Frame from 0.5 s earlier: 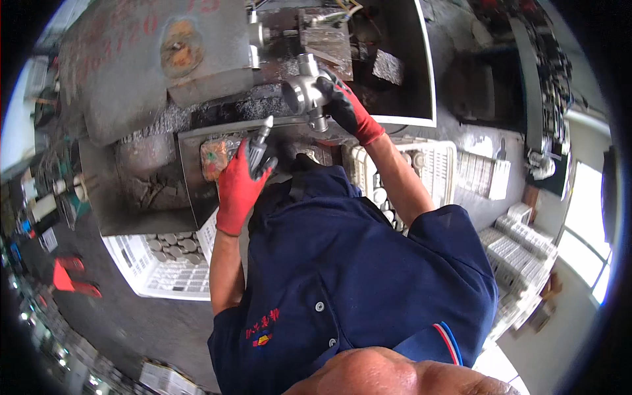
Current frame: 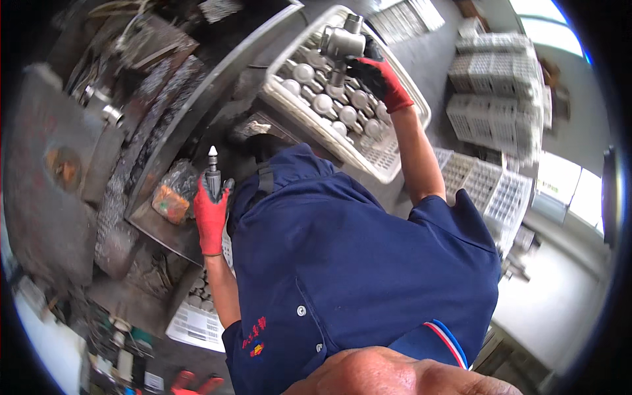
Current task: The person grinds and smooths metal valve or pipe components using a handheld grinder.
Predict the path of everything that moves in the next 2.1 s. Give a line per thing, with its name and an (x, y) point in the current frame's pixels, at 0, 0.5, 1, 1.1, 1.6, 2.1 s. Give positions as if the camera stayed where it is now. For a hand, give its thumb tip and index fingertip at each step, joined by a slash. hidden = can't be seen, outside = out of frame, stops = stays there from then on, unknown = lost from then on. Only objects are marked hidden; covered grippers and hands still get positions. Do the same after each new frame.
silver metal valve body: (343, 43) (373, 133) (371, 132) (371, 131) (375, 130) hidden
handheld grinder with white conical tip: (212, 177) (231, 165) (230, 164) (232, 163) (236, 161) (235, 173)
left hand: (227, 188)/(205, 172) (241, 178)/(228, 157) (240, 175)/(224, 155) (242, 175)/(227, 155) (247, 173)/(229, 153) (256, 190)/(210, 178)
right hand: (356, 60)/(350, 45) (378, 128)/(387, 125) (366, 134)/(380, 146) (365, 133)/(379, 145) (364, 137)/(371, 146) (228, 162)/(224, 164)

